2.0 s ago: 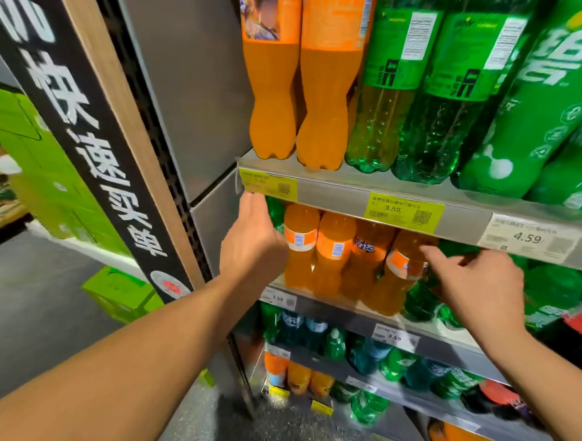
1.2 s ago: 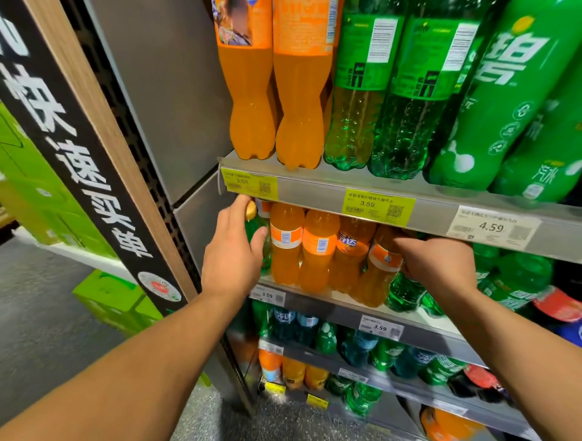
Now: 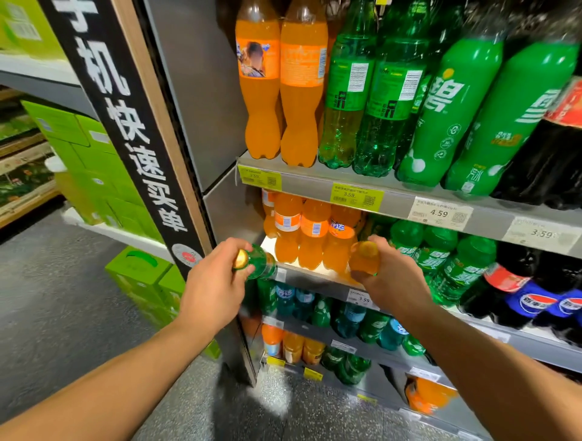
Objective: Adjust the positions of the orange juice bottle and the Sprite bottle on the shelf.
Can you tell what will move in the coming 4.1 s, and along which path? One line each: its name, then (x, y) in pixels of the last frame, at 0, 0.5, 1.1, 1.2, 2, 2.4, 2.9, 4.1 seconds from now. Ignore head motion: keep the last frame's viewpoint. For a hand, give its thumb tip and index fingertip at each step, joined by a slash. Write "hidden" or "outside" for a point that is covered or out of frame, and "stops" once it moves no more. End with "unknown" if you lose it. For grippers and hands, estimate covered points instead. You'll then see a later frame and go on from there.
green Sprite bottle with yellow cap: (257, 263) (223, 272) (233, 270) (233, 267) (219, 272) (215, 278) (251, 273) (383, 249)
orange Fanta bottle: (364, 261) (283, 251) (260, 222) (259, 223) (261, 225) (265, 224) (260, 226) (260, 226)
left hand: (250, 267)/(249, 249) (224, 270)/(221, 255) (237, 269)/(233, 255) (239, 265)/(235, 251) (227, 268)/(223, 254) (223, 276)/(218, 261) (264, 273)/(259, 258) (385, 234)/(372, 236)
right hand: (350, 271)/(364, 243) (264, 257)/(282, 225) (237, 214)/(258, 203) (236, 215)/(258, 207) (248, 201)/(262, 206) (255, 198)/(265, 209) (297, 258)/(292, 247) (479, 312)/(472, 313)

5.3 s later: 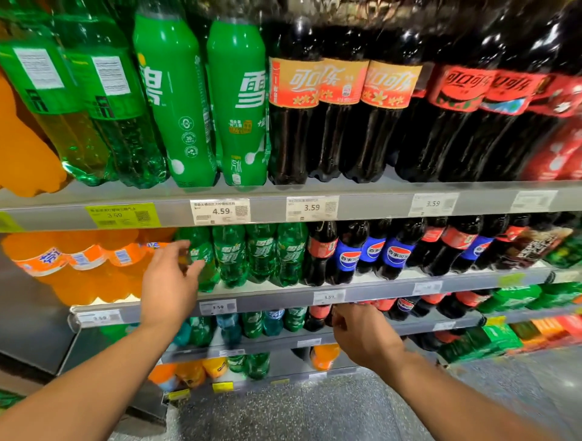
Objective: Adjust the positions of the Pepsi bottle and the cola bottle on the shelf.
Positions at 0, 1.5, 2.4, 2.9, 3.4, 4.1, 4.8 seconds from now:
green Sprite bottle with yellow cap: (200, 259) (180, 265) stops
cola bottle with red label and yellow cap: (320, 250) (333, 248) (338, 250) (337, 251) (347, 249) (426, 270) (569, 279)
left hand: (200, 260)/(188, 249) (342, 236)/(312, 236) (347, 230)/(335, 255) (345, 233)/(330, 243) (360, 249)/(349, 240) (450, 279)/(443, 251) (522, 245)/(513, 216)
right hand: (336, 318)/(333, 324) (372, 245)/(371, 236) (368, 273)/(368, 238) (361, 248)/(374, 242) (373, 227)/(371, 235) (430, 286)/(419, 255) (556, 297)/(561, 275)

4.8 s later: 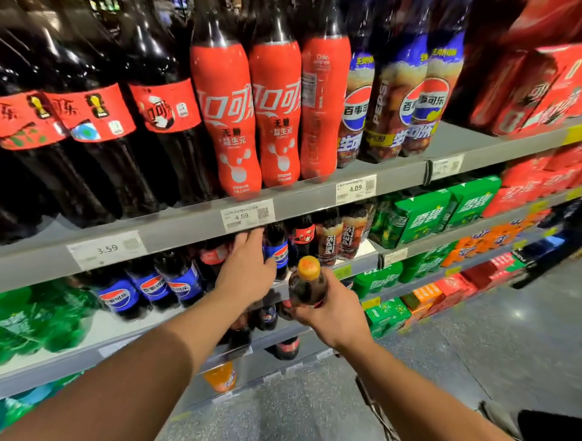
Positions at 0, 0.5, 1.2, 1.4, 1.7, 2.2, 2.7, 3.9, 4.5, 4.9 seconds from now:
cola bottle with red label and yellow cap: (308, 286) (318, 284) (318, 267) (311, 270) (291, 261) (279, 258) (271, 250) stops
Pepsi bottle with blue cap: (276, 252) (278, 255) (278, 265) (276, 275) (256, 297) (226, 312) (213, 319) (62, 333) (34, 323) (44, 315)
left hand: (270, 257)/(264, 224) (284, 225)/(262, 233) (283, 248)/(276, 231) (282, 255)/(276, 239) (257, 275)/(252, 257) (225, 299)/(220, 283) (209, 304)/(204, 289) (31, 315)/(14, 313) (14, 297)/(8, 309) (13, 290)/(6, 303)
right hand: (291, 312)/(304, 282) (305, 310)/(314, 280) (300, 287)/(316, 265) (293, 288)/(311, 263) (274, 275)/(293, 252) (263, 267)/(281, 246) (257, 253)/(279, 246) (152, 330)/(160, 327) (51, 325)/(65, 294) (56, 311)/(62, 304)

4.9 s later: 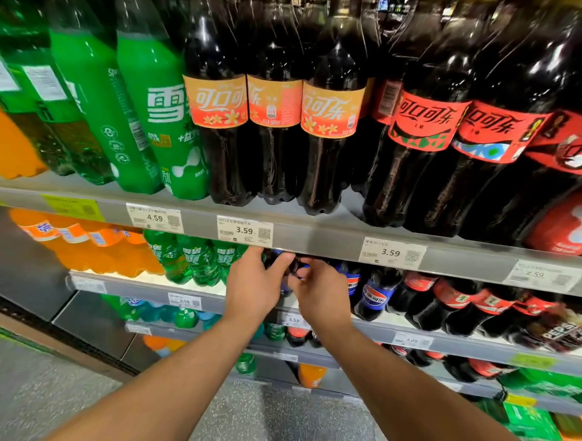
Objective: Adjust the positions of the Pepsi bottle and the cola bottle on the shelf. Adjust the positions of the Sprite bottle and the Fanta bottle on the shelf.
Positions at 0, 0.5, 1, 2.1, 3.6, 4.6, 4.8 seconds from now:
left hand: (287, 250)/(276, 256) (289, 253)/(279, 244) (286, 251)/(277, 241) (72, 424)/(73, 419) (171, 330)/(171, 333) (225, 330)/(226, 326) (231, 330)/(232, 319)
right hand: (294, 276)/(296, 271) (296, 268)/(297, 272) (293, 270)/(299, 274) (176, 415)/(176, 434) (196, 336)/(194, 345) (268, 319)/(280, 317) (267, 314)/(279, 318)

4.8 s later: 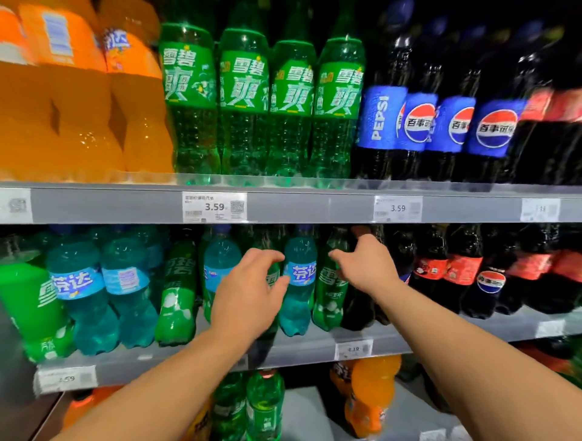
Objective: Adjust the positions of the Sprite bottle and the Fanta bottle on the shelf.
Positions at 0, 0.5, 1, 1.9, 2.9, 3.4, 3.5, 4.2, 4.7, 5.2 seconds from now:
blue Fanta bottle: (298, 280) (298, 280) (306, 290) (248, 311) (84, 351) (54, 358) (57, 354) (125, 319) (139, 289) (171, 288)
green-wrapped Sprite bottle with dark cap: (177, 294) (177, 294) (177, 294) (177, 294) (170, 295) (170, 294) (174, 289) (184, 326) (254, 326) (301, 300)
left hand: (288, 277)/(285, 258) (310, 254)/(286, 259) (335, 253)/(306, 257) (261, 284)/(252, 261) (81, 316)/(78, 303) (47, 320)/(52, 294) (52, 315)/(54, 292) (126, 281)/(113, 263) (137, 254)/(116, 239) (176, 249)/(148, 266)
right hand: (331, 251)/(348, 257) (335, 236)/(344, 235) (336, 247)/(343, 255) (343, 252)/(351, 265) (161, 310)/(188, 315) (152, 313)/(183, 323) (152, 309)/(182, 321) (169, 382)/(190, 367) (249, 399)/(259, 364) (286, 351)/(301, 322)

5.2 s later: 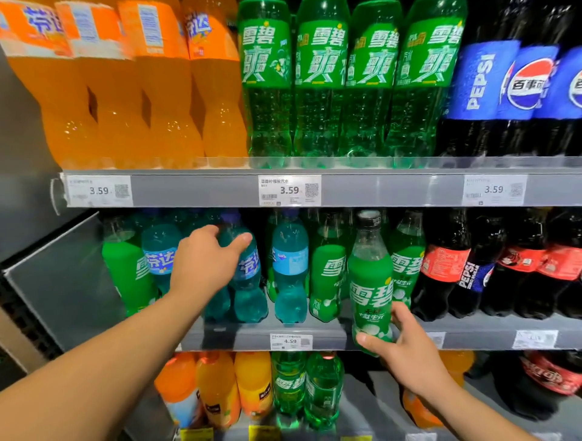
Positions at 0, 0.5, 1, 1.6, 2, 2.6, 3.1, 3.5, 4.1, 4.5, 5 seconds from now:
green-wrapped Sprite bottle with dark cap: (371, 286) (368, 271) (364, 268) (365, 268) (364, 268) stops
blue Fanta bottle: (290, 266) (290, 266) (290, 266) (290, 266) (290, 266) (288, 266) (286, 264) (286, 271) (282, 271) (266, 279) (156, 290)
green-wrapped Sprite bottle with dark cap: (129, 270) (129, 270) (129, 270) (129, 270) (129, 270) (129, 270) (137, 283) (136, 280) (134, 281) (121, 283) (83, 357)
left hand: (249, 232)/(223, 248) (256, 230)/(228, 243) (252, 229)/(226, 237) (243, 230)/(222, 243) (247, 235)/(219, 240) (218, 240)/(202, 229) (148, 239)/(116, 223) (143, 238)/(100, 221) (131, 242)/(98, 236) (115, 251)/(83, 232) (75, 307)/(31, 292)
right hand: (355, 337)/(370, 309) (345, 300)/(365, 290) (347, 301)/(371, 287) (353, 301)/(378, 287) (360, 302)/(383, 285) (273, 243)/(302, 222) (267, 256)/(297, 241) (263, 273)/(291, 242) (259, 276)/(285, 250) (241, 295)/(262, 251) (115, 298)/(150, 259)

